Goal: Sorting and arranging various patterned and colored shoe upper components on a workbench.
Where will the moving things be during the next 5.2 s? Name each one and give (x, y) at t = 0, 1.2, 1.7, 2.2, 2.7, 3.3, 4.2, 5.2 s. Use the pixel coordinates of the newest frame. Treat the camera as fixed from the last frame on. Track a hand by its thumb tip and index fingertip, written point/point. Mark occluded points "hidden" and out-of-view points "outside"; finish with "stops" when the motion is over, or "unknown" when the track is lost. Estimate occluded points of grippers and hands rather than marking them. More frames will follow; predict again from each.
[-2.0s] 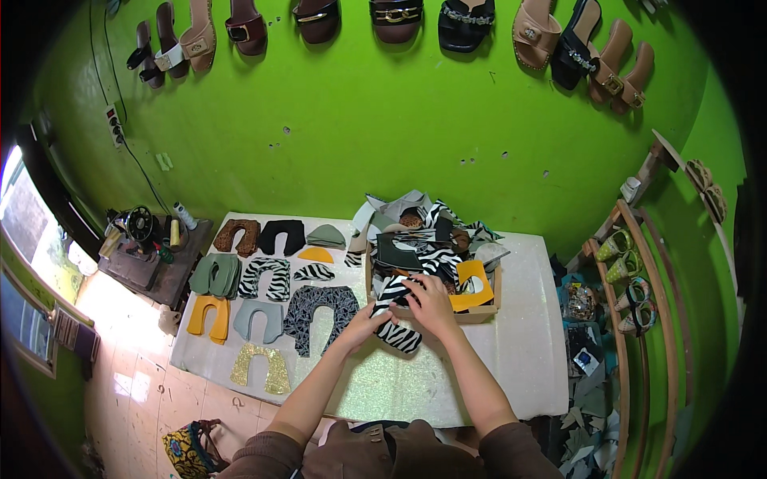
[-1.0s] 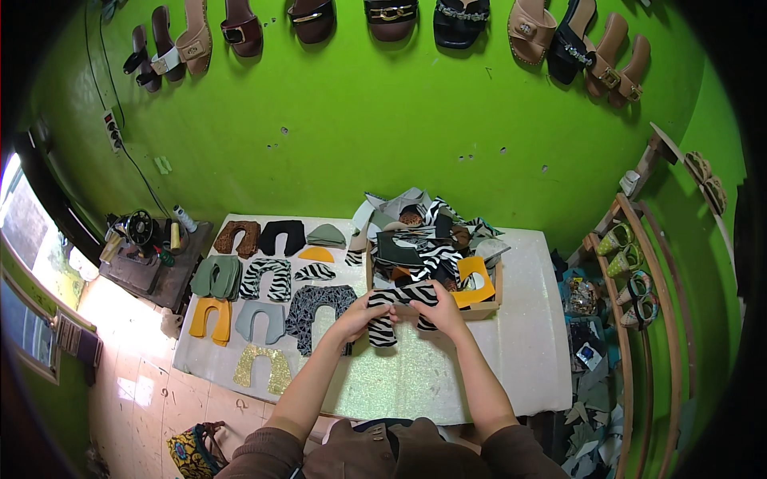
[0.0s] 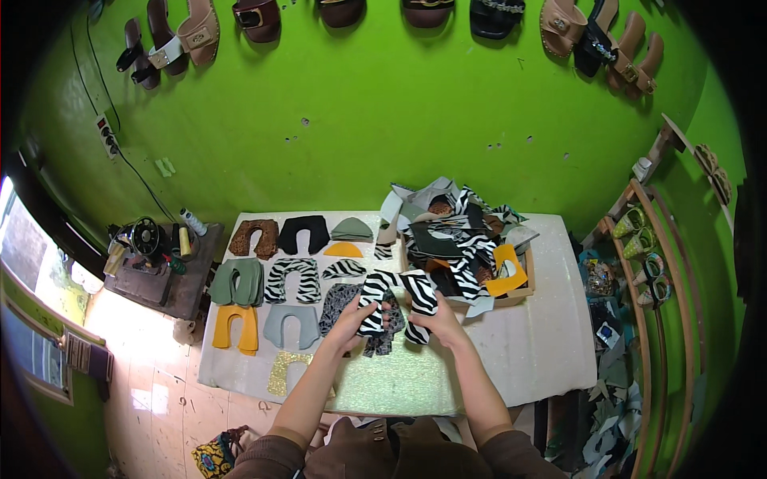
zebra-print shoe upper: (398, 283) (289, 276) (290, 266) stops
zebra-print shoe upper: (477, 251) (477, 251) (477, 251) (477, 251) (477, 251) (477, 251) (472, 249) (442, 282)
left hand: (375, 304)/(378, 297) (286, 305)/(282, 298) (284, 288)/(274, 275) (293, 295)/(280, 276) (301, 293)/(293, 275) (313, 293)/(308, 277) (433, 287)/(425, 276) (434, 292)/(440, 290)
right hand: (409, 315)/(417, 293) (312, 309)/(325, 284) (305, 295)/(321, 274) (305, 297)/(318, 275) (304, 294)/(308, 275) (314, 294)/(319, 285) (451, 279)/(465, 257) (447, 288)/(450, 271)

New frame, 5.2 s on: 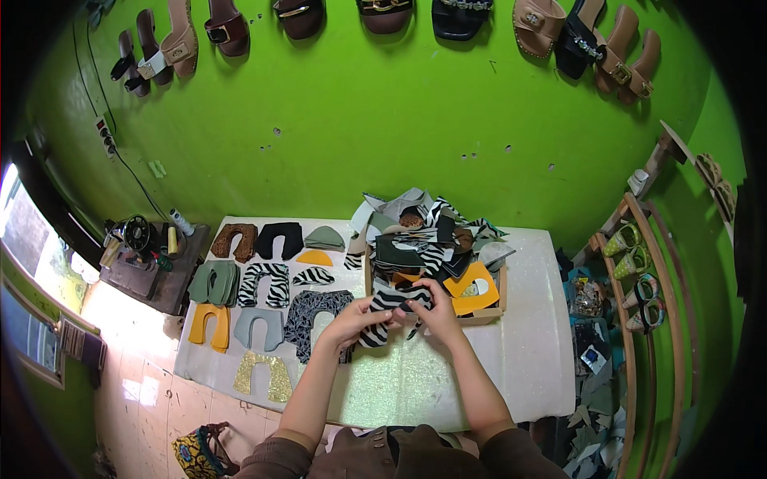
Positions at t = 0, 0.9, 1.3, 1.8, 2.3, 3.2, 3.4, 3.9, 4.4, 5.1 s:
zebra-print shoe upper: (398, 297) (386, 292) (398, 297) (396, 301) (380, 302) (390, 320) (382, 323) (354, 310) (306, 310) (268, 294)
zebra-print shoe upper with pale backing: hidden (431, 276) (452, 268) (427, 279) (416, 294) (398, 315) (391, 316) (357, 308) (309, 309) (270, 293)
left hand: (389, 307)/(398, 305) (362, 297)/(377, 300) (371, 301)/(392, 305) (366, 301)/(389, 306) (379, 314)/(385, 301) (400, 320)/(407, 316) (395, 320)/(398, 326) (343, 314)/(348, 324) (291, 329)/(301, 327) (256, 319)/(261, 318)
right hand: (408, 303)/(414, 286) (443, 266)/(441, 263) (475, 263)/(475, 258) (440, 282)/(430, 272) (453, 307)/(442, 304) (417, 310)/(421, 304) (409, 313)/(413, 299) (382, 321)/(381, 315) (331, 319)/(328, 316) (290, 315)/(290, 312)

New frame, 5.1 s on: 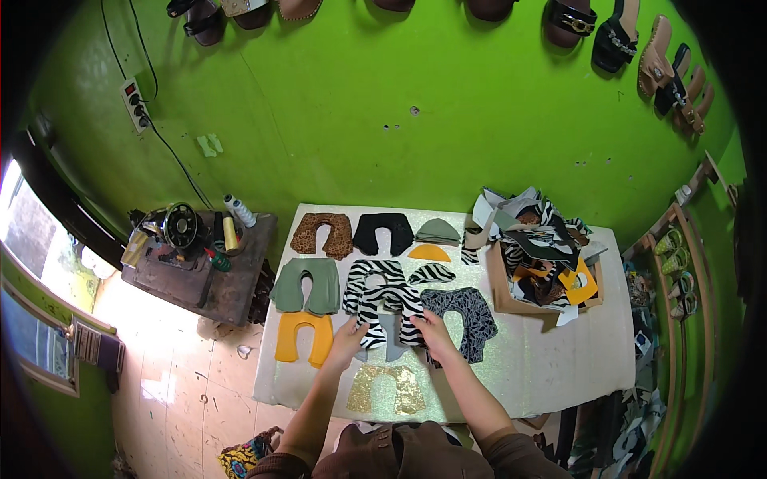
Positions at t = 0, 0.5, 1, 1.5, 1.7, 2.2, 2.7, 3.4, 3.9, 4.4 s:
zebra-print shoe upper: (389, 297) (376, 271) stops
zebra-print shoe upper with pale backing: (392, 295) (379, 270) stops
left hand: (368, 325)/(371, 323) (357, 298)/(355, 285) (364, 304)/(348, 285) (372, 302)/(357, 280) (375, 303)/(357, 281) (375, 303)/(361, 282) (420, 319)/(416, 300) (510, 319)/(508, 301) (527, 291)/(519, 285) (521, 273)/(518, 272)
right hand: (411, 317)/(408, 314) (402, 294)/(410, 281) (400, 298)/(408, 285) (386, 295)/(393, 276) (385, 301)/(393, 278) (384, 300)/(393, 278) (425, 316)/(427, 302) (517, 317)/(512, 308) (545, 292)/(546, 281) (537, 287)/(537, 275)

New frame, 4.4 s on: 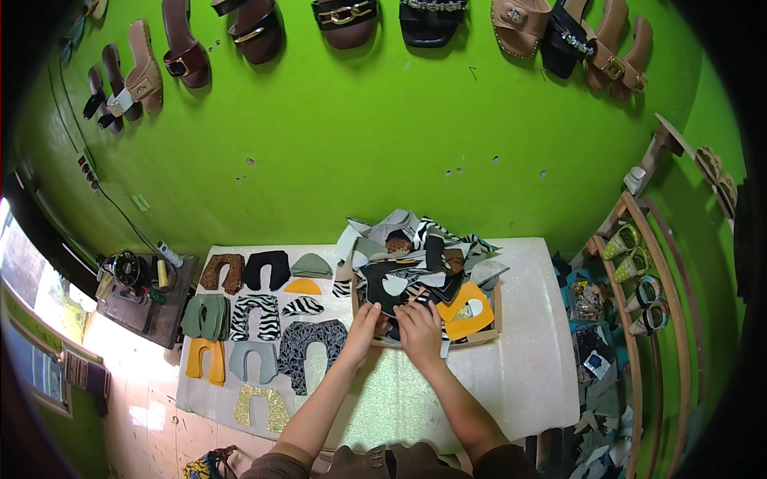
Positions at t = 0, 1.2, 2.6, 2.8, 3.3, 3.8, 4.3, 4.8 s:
black leather shoe upper: (381, 279) (403, 282) (367, 371) (361, 386) (343, 405) (328, 409) stops
left hand: (378, 306)/(384, 304) (368, 300)/(371, 288) (344, 380)/(348, 376) (339, 394)/(340, 390) (319, 416)/(315, 409) (309, 392)/(308, 372) (309, 383)/(316, 368) (315, 398)/(314, 380)
right hand: (401, 321)/(399, 308) (438, 299)/(442, 292) (391, 383)/(392, 363) (390, 392)/(393, 371) (372, 409)/(375, 394) (343, 393)/(332, 377) (346, 384)/(334, 373) (343, 397)/(336, 381)

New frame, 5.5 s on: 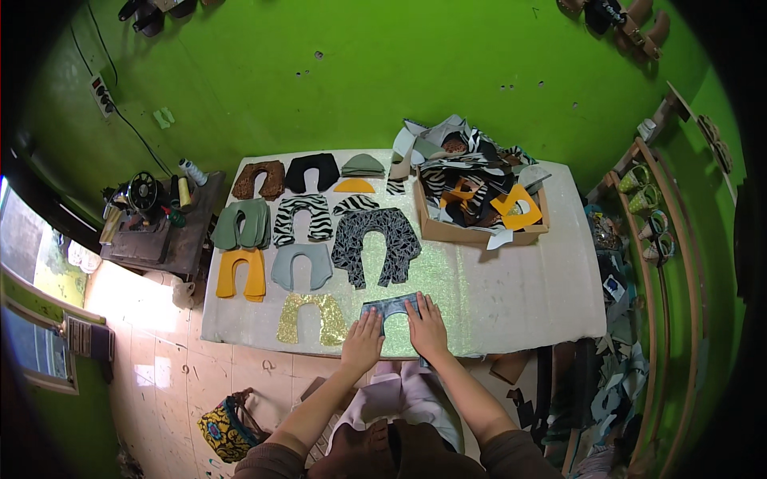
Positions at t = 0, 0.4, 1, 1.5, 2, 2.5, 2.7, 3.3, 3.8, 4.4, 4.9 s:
black leather shoe upper: hidden hidden hidden hidden hidden (483, 206) (488, 198) (499, 160) (491, 174) (488, 175) (494, 175)
black leather shoe upper: hidden hidden hidden hidden hidden (481, 197) (488, 190) (512, 179) (498, 196) (489, 203) (488, 210)
left hand: (383, 337)/(378, 314) (384, 324)/(379, 301) (373, 324)/(374, 303) (433, 280)/(436, 257) (474, 229)/(475, 212) (474, 214)/(471, 203) (477, 207)/(474, 197) (459, 172)/(464, 177) (471, 199)/(468, 197) (471, 197)/(464, 180) (479, 185)/(477, 181)
right hand: (411, 319)/(409, 301) (411, 305)/(408, 287) (408, 325)/(410, 305) (455, 280)/(454, 263) (500, 217)/(500, 198) (497, 200)/(491, 185) (506, 192)/(500, 177) (539, 187)/(536, 170) (541, 222)/(539, 190) (519, 207)/(525, 192) (517, 193)/(524, 173)

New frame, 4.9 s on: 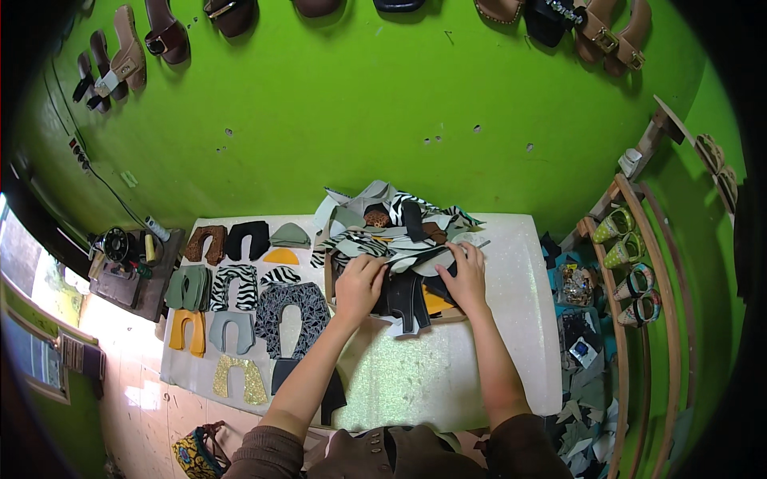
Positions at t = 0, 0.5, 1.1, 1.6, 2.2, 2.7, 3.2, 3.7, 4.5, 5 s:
black leather shoe upper: (401, 255) (374, 231) (365, 232) (361, 239) (370, 260) (372, 269) (375, 272) (356, 309) (315, 370) (316, 363)
black leather shoe upper: (413, 284) (419, 270) (419, 271) (412, 250) (388, 256) (391, 262) (382, 267) (361, 306) (318, 369) (319, 361)
pale grey half-moon piece: (434, 263) (447, 229) (451, 238) hidden hidden hidden hidden hidden hidden hidden
left hand: (383, 267)/(382, 262) (342, 257)/(341, 254) (331, 265)/(331, 252) (341, 260)/(345, 246) (365, 277)/(372, 265) (342, 271)/(371, 272) (366, 291)/(375, 276) (326, 316)/(332, 316) (291, 380)/(290, 382) (290, 375)/(283, 368)
right hand: (445, 266)/(454, 242) (460, 249)/(463, 240) (435, 283)/(437, 259) (433, 265)/(429, 233) (411, 263)/(401, 236) (413, 277)/(405, 244) (405, 277)/(397, 245) (387, 326)/(382, 308) (342, 377)/(350, 364) (344, 369)/(351, 356)

